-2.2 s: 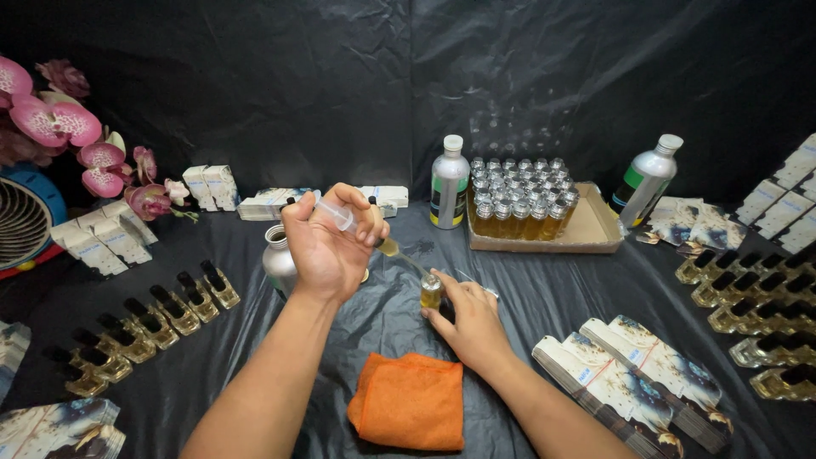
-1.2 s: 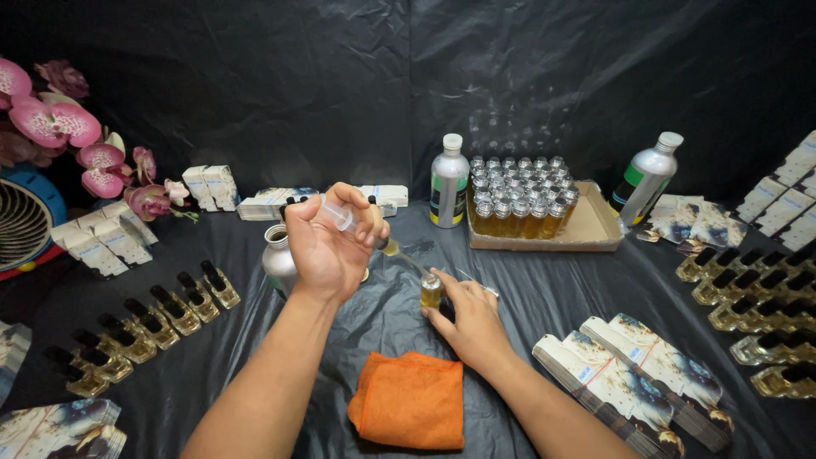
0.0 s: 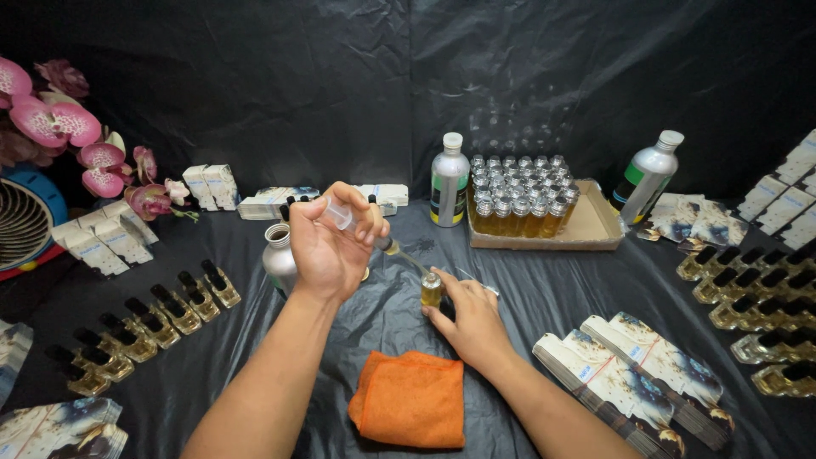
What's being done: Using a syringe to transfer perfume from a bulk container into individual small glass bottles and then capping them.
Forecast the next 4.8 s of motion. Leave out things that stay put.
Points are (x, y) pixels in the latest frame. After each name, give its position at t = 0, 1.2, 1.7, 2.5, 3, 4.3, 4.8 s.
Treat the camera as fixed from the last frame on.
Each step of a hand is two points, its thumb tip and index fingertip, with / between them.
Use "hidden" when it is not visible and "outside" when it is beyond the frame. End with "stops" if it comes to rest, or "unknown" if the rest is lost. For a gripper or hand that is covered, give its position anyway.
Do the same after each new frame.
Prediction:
clear plastic syringe: (358, 227) (358, 228) (355, 226) (341, 222) (341, 221) (110, 205) (185, 199)
left hand: (319, 199)/(362, 205) (323, 201)/(360, 222) (320, 199)/(358, 219) (297, 196)/(337, 215) (299, 196)/(336, 214) (9, 185)/(78, 179) (126, 170)/(158, 150)

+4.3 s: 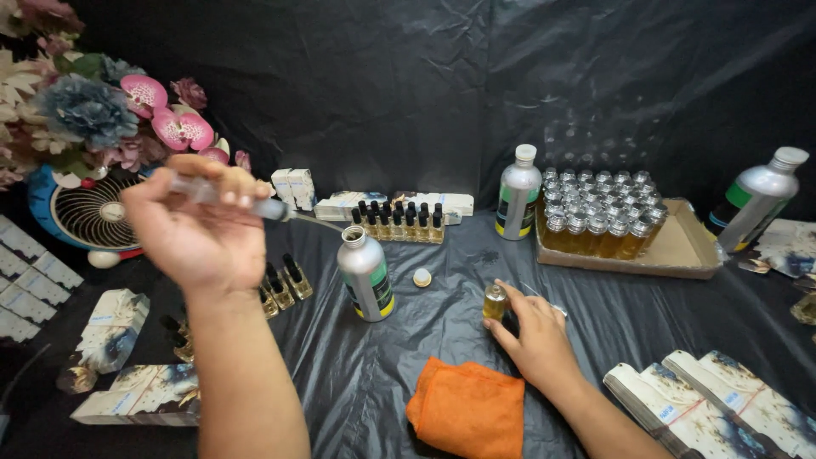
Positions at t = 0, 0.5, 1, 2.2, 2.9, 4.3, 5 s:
clear plastic syringe: (229, 198) (282, 196) (310, 181) (295, 167) (289, 168) (438, 266) (441, 290)
spray pump with dip tube: (558, 311) (558, 311) (558, 311) (558, 311) (558, 311) (546, 301) (550, 286)
left hand: (163, 177)/(210, 175) (240, 169)/(266, 152) (328, 183)/(309, 150) (314, 164)/(276, 139) (305, 159)/(260, 153) (448, 266)/(438, 256) (456, 311)/(444, 289)
right hand: (487, 324)/(497, 282) (487, 324)/(497, 282) (487, 323)/(497, 282) (487, 324)/(496, 282) (488, 324)/(497, 282) (546, 314)/(545, 295) (549, 295)/(549, 268)

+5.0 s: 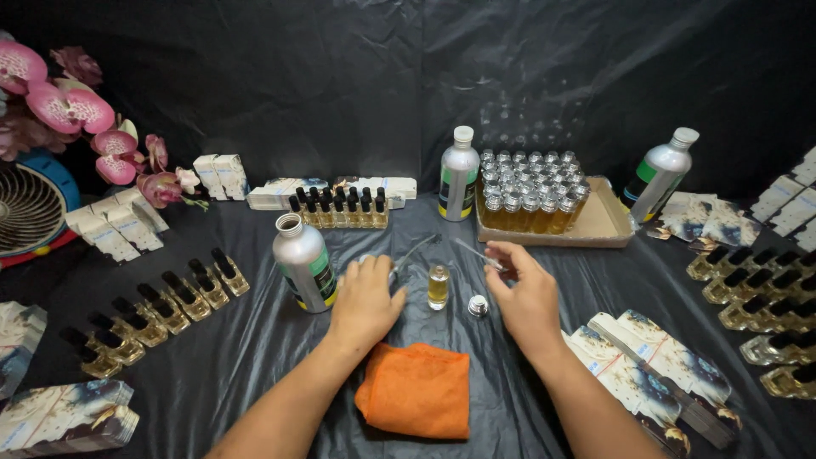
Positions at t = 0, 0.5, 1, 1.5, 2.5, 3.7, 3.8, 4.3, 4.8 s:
clear plastic syringe: (386, 273) (374, 295) stops
spray pump with dip tube: (491, 261) (487, 264) (471, 268) (447, 281) (457, 280) hidden hidden hidden hidden
shiny silver bottle cap: (478, 305) (478, 305) (478, 305) (478, 305) (478, 305) (458, 268) (456, 272) (455, 272) (452, 265)
left hand: (403, 293)/(390, 272) (450, 301)/(434, 267) (453, 303)/(446, 281) (459, 312)/(454, 289) (464, 315)/(456, 293) (457, 305)/(454, 278) (455, 305)/(452, 278) (457, 305)/(453, 280) (453, 296)/(446, 278)
right hand: (490, 270)/(489, 244) (488, 274)/(482, 258) (468, 275)/(464, 259) (455, 286)/(445, 267) (450, 289)/(456, 252) (463, 278)/(464, 251) (460, 280)/(460, 254) (455, 282)/(456, 258) (443, 291)/(459, 242)

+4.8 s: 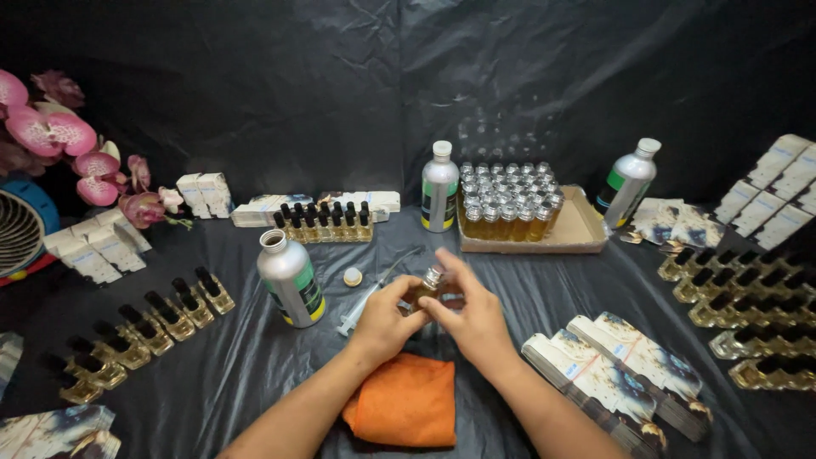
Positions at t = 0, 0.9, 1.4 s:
small glass perfume bottle: (425, 291) (584, 217) (566, 223)
shiny silver bottle cap: (433, 275) (590, 200) (570, 209)
right hand: (426, 301)/(440, 253) (580, 215)/(588, 197) (562, 223)/(573, 204)

